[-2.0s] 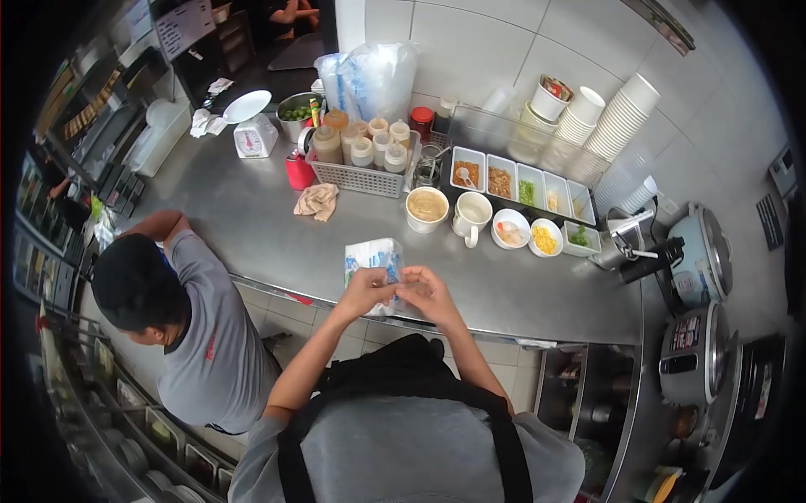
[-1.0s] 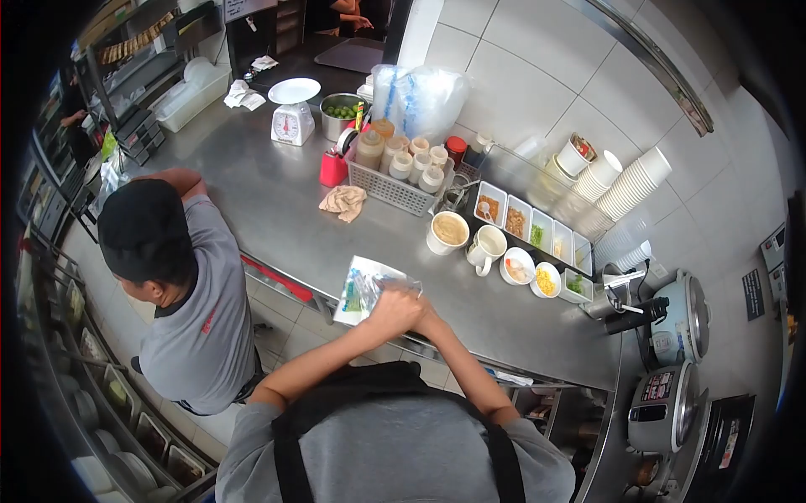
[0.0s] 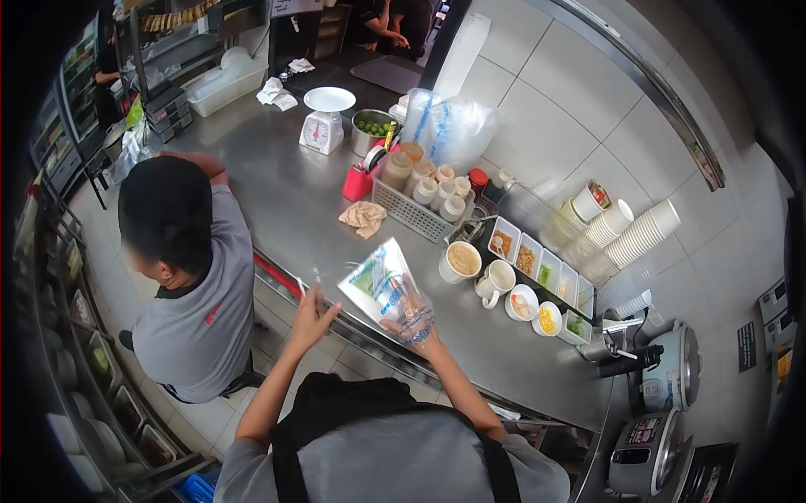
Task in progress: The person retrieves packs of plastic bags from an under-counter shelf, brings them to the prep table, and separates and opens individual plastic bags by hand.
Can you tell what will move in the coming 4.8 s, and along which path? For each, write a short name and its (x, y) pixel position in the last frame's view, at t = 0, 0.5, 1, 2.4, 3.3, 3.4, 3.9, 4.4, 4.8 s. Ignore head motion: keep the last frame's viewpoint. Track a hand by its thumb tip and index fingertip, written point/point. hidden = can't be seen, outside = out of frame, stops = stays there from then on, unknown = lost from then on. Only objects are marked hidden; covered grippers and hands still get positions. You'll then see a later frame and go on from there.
stack of plastic bags with blue band: (378, 283) (364, 269) (378, 278) (388, 280) stops
clear wrapper with blue print: (389, 296) (379, 279) (389, 288) (396, 286) stops
torn plastic strip with green label: (363, 282) (346, 269) (364, 297) outside outside outside outside outside outside
left hand: (341, 306)/(330, 292) (350, 277)/(371, 270) (358, 279)/(382, 278) outside outside outside outside outside outside
right hand: (382, 325)/(394, 282) (373, 306)/(381, 267) (388, 309)/(381, 298) outside outside outside outside stops

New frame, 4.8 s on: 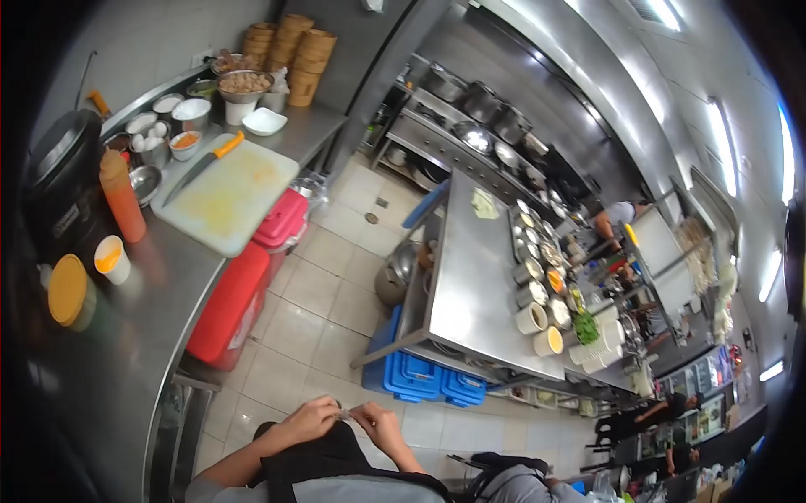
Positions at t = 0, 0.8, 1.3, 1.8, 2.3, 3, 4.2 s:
torn plastic strip with green label: (344, 414) (413, 294) (383, 223) hidden hidden hidden hidden
left hand: (338, 421)/(340, 415) (419, 293)/(415, 289) (382, 223)/(380, 222) (317, 183)/(314, 185) (353, 291)/(354, 287) (379, 419)/(378, 416) unknown
right hand: (354, 417)/(354, 414) (422, 299)/(416, 301) (406, 266)/(403, 264) (387, 238)/(384, 240) (373, 308)/(359, 315) (269, 418)/(265, 416) unknown

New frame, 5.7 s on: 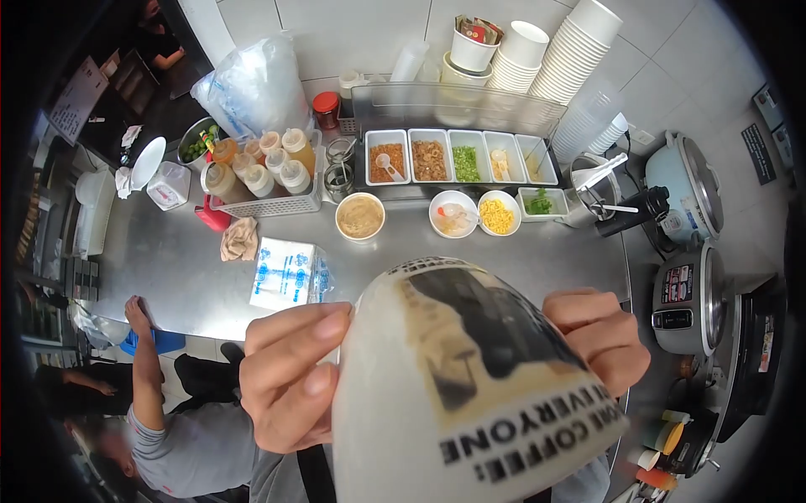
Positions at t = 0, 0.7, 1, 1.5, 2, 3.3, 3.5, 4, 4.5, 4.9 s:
stack of plastic bags with blue band: (283, 274) (283, 274) (283, 274) (283, 274) (283, 274) (272, 289) (253, 311) (193, 282) (176, 281) (161, 288)
clear wrapper with blue print: (292, 274) (292, 274) (292, 274) (292, 274) (292, 274) (274, 286) (253, 308) (185, 278) (171, 280) (157, 285)
white printed coffee mug: (466, 384) (466, 401) (456, 334) (423, 252) (410, 217) (393, 213) stops
white kitchen scale with plate: (161, 179) (161, 179) (161, 179) (161, 179) (161, 179) (161, 179) (161, 179) (159, 175) (149, 179) (144, 208)
left hand: (386, 375)/(325, 351) (387, 392)/(322, 380) (404, 335)/(370, 271) (372, 256)/(369, 221) (364, 248)/(362, 224) (281, 299)/(280, 291) (227, 296)/(230, 289) (160, 191)/(130, 203) (161, 188)/(132, 197) (148, 237)/(133, 244)
right hand: (567, 457)/(560, 387) (560, 485)/(558, 412) (530, 370)/(526, 344) (444, 278)/(438, 280) (423, 245)/(420, 248) (283, 304)/(276, 271) (256, 298)/(246, 283) (170, 265)/(167, 257) (157, 278)/(158, 270) (144, 284)/(138, 277)

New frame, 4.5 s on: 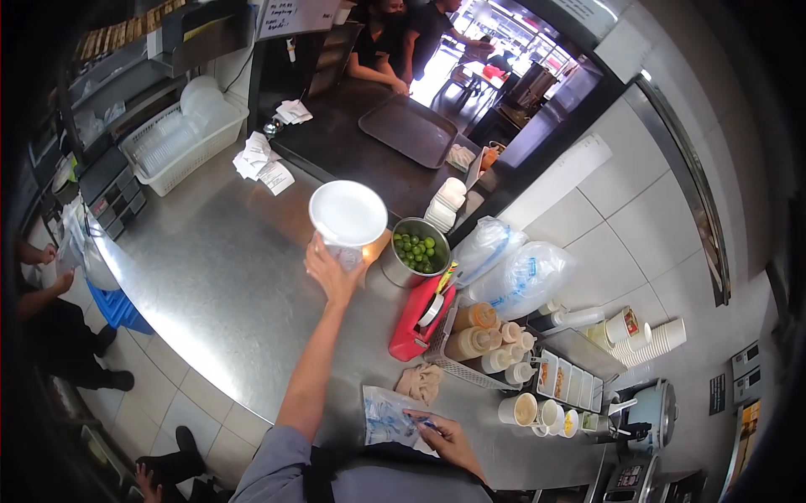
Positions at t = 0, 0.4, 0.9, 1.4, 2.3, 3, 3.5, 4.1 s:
stack of plastic bags with blue band: (395, 419) (384, 425) (357, 438) (350, 419) (366, 413) (352, 395) (311, 374) (310, 373)
clear wrapper with blue print: (402, 420) (393, 428) (382, 446) (379, 422) (378, 423) (280, 383) (305, 373) (305, 373)
white kitchen scale with plate: (345, 230) (324, 260) stops
beige cloth rag: (419, 382) (419, 382) (419, 382) (419, 382) (419, 382) (419, 382) (417, 388) (420, 410)
left hand: (361, 262)/(318, 234) (340, 325)/(289, 299) (341, 432)/(343, 420) (336, 425)/(336, 411) (335, 407)/(334, 401) (262, 368)/(268, 364) (328, 393)/(327, 374) (420, 427)/(419, 418)
right hand: (420, 427)/(409, 413) (412, 433)/(394, 417) (435, 458)/(425, 434) (415, 434)/(417, 416) (395, 445)/(388, 427) (389, 417)/(376, 415) (416, 416)/(413, 412) (430, 427)/(432, 411)

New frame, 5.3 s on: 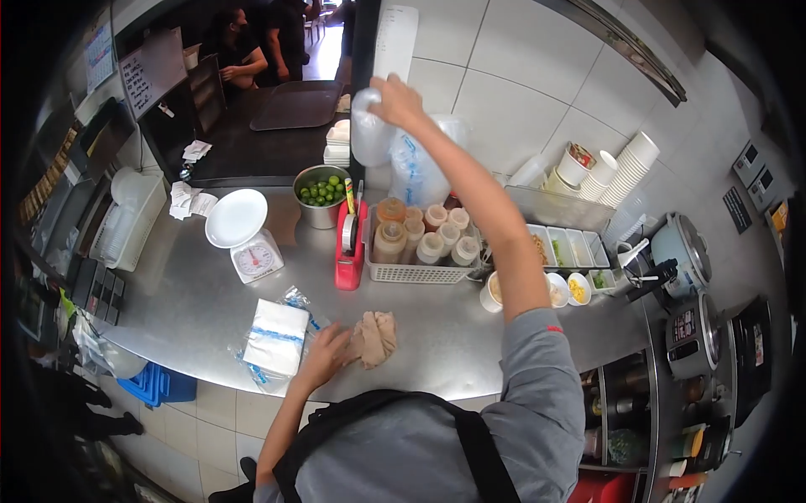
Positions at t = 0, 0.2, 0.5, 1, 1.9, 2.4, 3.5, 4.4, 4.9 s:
beige cloth rag: (373, 338) (404, 346) (406, 347) (401, 347) (396, 350) (396, 350) (376, 361) (383, 364) (363, 376)
small filled plastic bag with blue print: (370, 128) (375, 133) (352, 273) (355, 298) (357, 288) (357, 285) (324, 311) stops
single clear plastic bag: hidden hidden hidden hidden hidden hidden hidden (227, 312) (268, 340)
left hand: (348, 356)/(348, 334) (392, 364)/(402, 342) (387, 369)/(400, 347) (381, 364)/(395, 335) (337, 362)/(338, 339) (372, 313)/(340, 277) (367, 366)/(364, 356) (214, 318)/(227, 311) (247, 356)/(261, 351)
right hand: (372, 108)/(373, 90) (384, 110)/(388, 86) (349, 262)/(344, 237) (359, 312)/(352, 274) (434, 150)/(431, 128) (402, 162)/(424, 119) (371, 344)/(376, 344) (391, 369)/(389, 351) (333, 381)/(313, 340)

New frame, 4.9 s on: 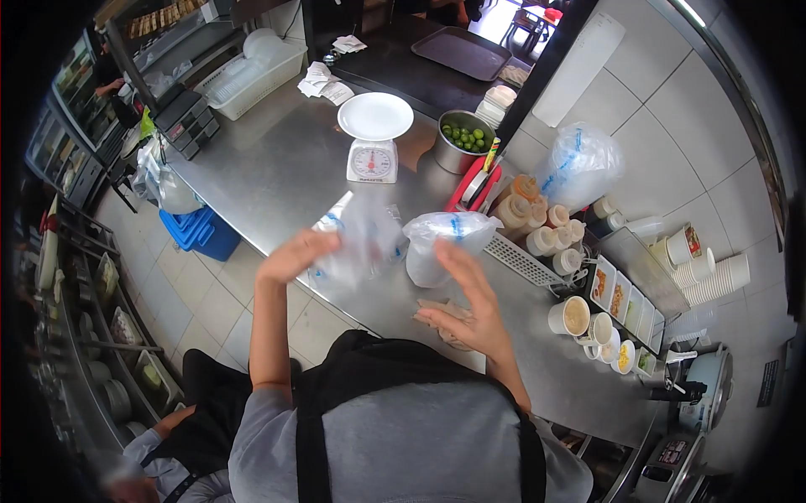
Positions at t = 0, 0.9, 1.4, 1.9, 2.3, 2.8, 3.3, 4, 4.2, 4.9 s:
single clear plastic bag: (363, 239) (415, 287) (435, 269) (430, 263) (432, 276) (411, 308) (428, 302) (407, 320) (403, 322) (434, 329)
left hand: (334, 243)/(348, 246) (402, 260)/(402, 265) (414, 226)/(420, 238) (426, 217)/(440, 212) (408, 253)/(416, 245) (384, 283)/(403, 294) (398, 311)/(406, 315) (415, 303)/(402, 305) (418, 315)/(411, 306) (404, 305)/(405, 320)
right hand: (427, 310)/(436, 260) (453, 266)/(447, 262) (506, 235)/(494, 245) (478, 215)/(478, 215) (449, 260)/(446, 257) (454, 286)/(449, 283) (463, 277)/(454, 285) (437, 310)/(424, 296) (426, 309)/(421, 302) (484, 302)/(471, 281)

